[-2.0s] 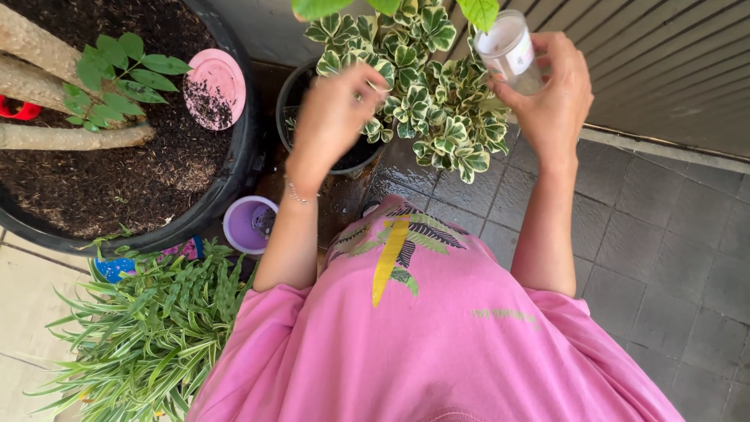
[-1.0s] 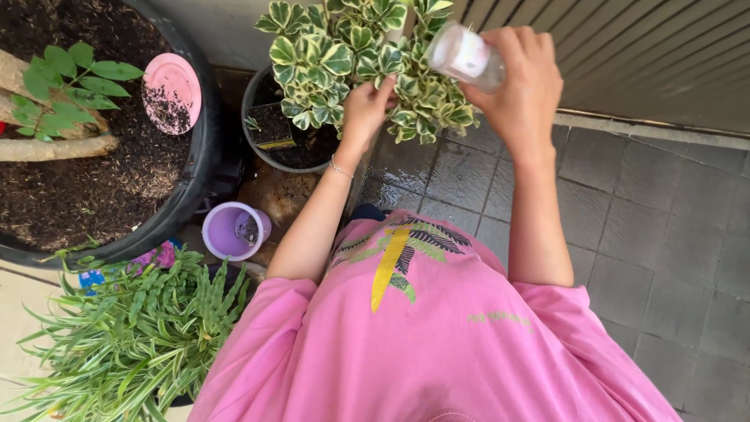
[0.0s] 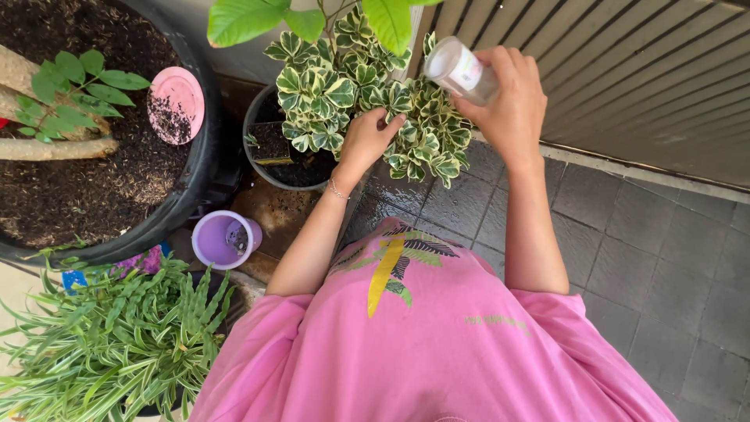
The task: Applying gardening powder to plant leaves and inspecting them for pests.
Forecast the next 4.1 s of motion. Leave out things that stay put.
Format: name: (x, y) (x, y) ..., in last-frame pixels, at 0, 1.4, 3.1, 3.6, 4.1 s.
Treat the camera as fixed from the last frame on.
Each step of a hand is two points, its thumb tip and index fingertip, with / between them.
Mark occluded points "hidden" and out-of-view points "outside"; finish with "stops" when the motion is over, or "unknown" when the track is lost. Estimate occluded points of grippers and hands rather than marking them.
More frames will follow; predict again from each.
clear plastic powder jar with label: (461, 70) (517, 71) hidden hidden hidden
left hand: (404, 116)/(382, 131) (360, 94)/(345, 100) (387, 48)/(389, 41) (390, 42)/(391, 30) (377, 10)/outside
right hand: (458, 99)/(479, 63) (494, 94)/(532, 70) unknown

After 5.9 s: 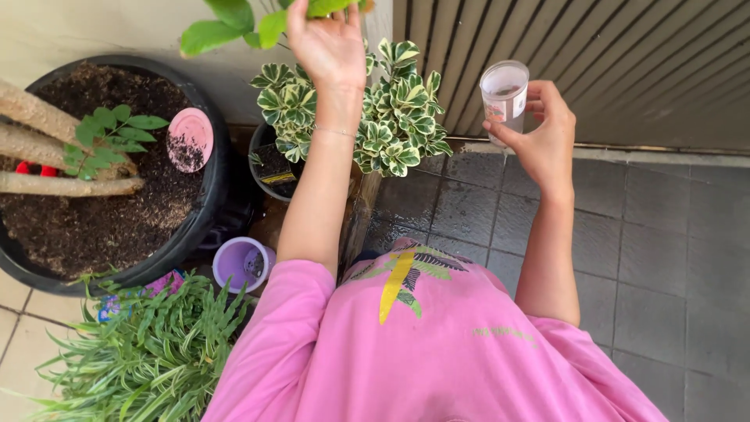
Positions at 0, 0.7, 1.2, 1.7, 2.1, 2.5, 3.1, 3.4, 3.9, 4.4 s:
clear plastic powder jar with label: (504, 100) (470, 90) (411, 13) (417, 5) (455, 27) (487, 69) (492, 81) (492, 84) (489, 89) (485, 93)
left hand: outside (348, 25)/(366, 20) (346, 5)/(370, 7) (395, 32)/(383, 3) (393, 53)/(399, 25) (410, 98)/(415, 85) (407, 87)/(403, 79) (405, 83)/(405, 69) (401, 81)/(398, 84) (400, 99)/(394, 95)
right hand: (485, 122)/(519, 93) (454, 114)/(483, 83) (433, 38)/outside (421, 34)/outside (449, 53)/(472, 6) (473, 95)/(500, 61) (477, 105)/(504, 74) (476, 108)/(504, 77) (474, 113)/(501, 81) (471, 118)/(497, 86)

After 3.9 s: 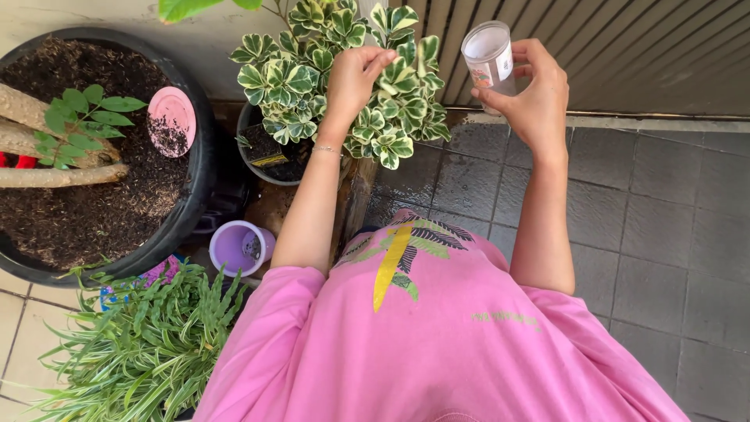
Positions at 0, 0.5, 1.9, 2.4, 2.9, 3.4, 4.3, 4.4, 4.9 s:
clear plastic powder jar with label: (491, 63) (487, 68) (464, 75) (457, 74) (451, 74) (449, 68) (448, 53) (450, 51) (469, 38)
left hand: (395, 56)/(392, 59) (394, 76)/(387, 71) (374, 83)/(376, 64) (384, 86)/(383, 79) (382, 82)/(385, 68) (394, 88)/(393, 71) (387, 93)/(382, 89) (382, 85)/(378, 81) (422, 106)/(400, 93)
right hand: (475, 91)/(505, 54) (471, 96)/(500, 60) (450, 105)/(476, 69) (446, 103)/(472, 68) (440, 105)/(465, 69) (439, 99)/(462, 61) (435, 79)/(459, 45) (436, 80)/(462, 46) (454, 69)/(481, 33)

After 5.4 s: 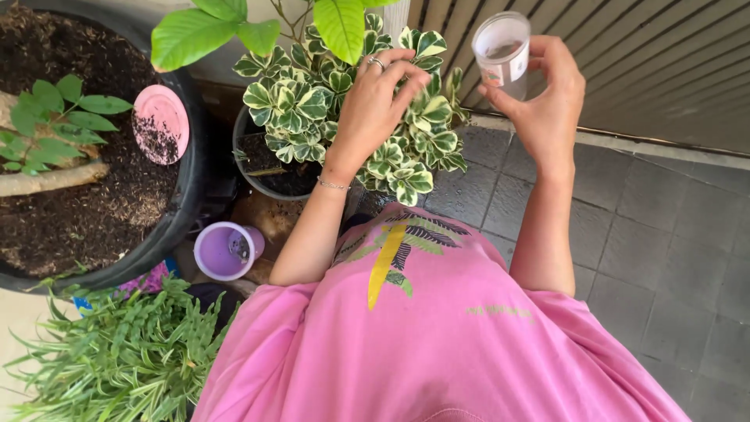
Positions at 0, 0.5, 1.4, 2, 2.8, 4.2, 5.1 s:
clear plastic powder jar with label: (503, 56) (496, 69) (496, 74) (487, 76) (467, 63) (470, 61) (487, 60)
left hand: (425, 83)/(414, 80) (432, 97)/(425, 98) (431, 85)/(426, 83) (418, 105)/(427, 91) (424, 82)/(425, 74) (424, 82)/(428, 70) (429, 86)/(440, 74)
right hand: (488, 88)/(518, 56) (479, 100)/(510, 64) (482, 105)/(511, 66) (479, 102)/(502, 59) (485, 84)/(483, 45) (489, 78)/(485, 41) (487, 86)/(508, 44)

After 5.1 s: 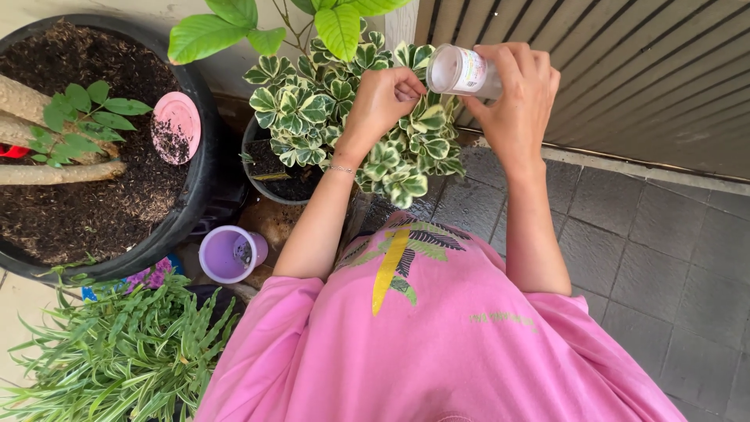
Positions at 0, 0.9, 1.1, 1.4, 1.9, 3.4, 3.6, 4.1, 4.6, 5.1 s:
clear plastic powder jar with label: (464, 73) (475, 75) (471, 77) (454, 76) (413, 64) (448, 65) (452, 67) (420, 70) (410, 64) (414, 60)
left hand: (415, 100)/(424, 88) (352, 91)/(347, 65) (337, 96)/(336, 73) (350, 87)/(346, 83) (373, 80)/(372, 72) (376, 77)/(373, 37) (363, 67)/(368, 58) (382, 89)/(376, 75) (383, 93)/(382, 77) (383, 92)/(382, 81)
right hand: (467, 98)/(481, 58) (477, 102)/(493, 61) (473, 106)/(491, 64) (461, 104)/(474, 63) (435, 83)/(421, 46) (449, 94)/(463, 49) (451, 95)/(467, 52) (439, 89)/(428, 52) (435, 81)/(418, 44) (435, 78)/(419, 40)

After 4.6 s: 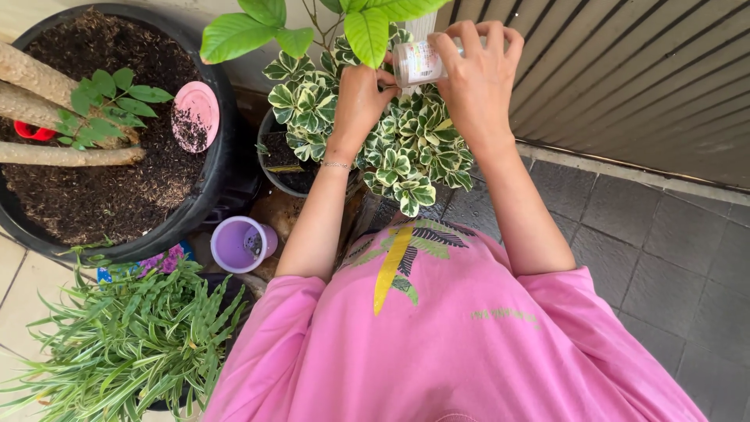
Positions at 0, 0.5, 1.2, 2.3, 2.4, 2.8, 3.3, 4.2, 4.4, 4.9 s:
clear plastic powder jar with label: (428, 62) (432, 58) (454, 57) (495, 67) (492, 72) (466, 83) (460, 88) (474, 77) (480, 76) (495, 71)
left hand: (399, 91)/(398, 75) (399, 91)/(398, 79) (398, 76)/(397, 67) (430, 119)/(431, 113) (424, 115)/(429, 103) (425, 114)/(431, 103) (419, 112)/(424, 98) (419, 104)/(431, 93) (421, 100)/(437, 87) (400, 50)/(380, 19)
right hand: (452, 80)/(438, 42) (453, 77)/(438, 39) (453, 89)/(465, 41) (488, 102)/(510, 56) (487, 104)/(507, 62) (482, 105)/(482, 66) (484, 105)/(473, 68) (468, 107)/(488, 62) (472, 105)/(493, 61) (485, 106)/(509, 59)

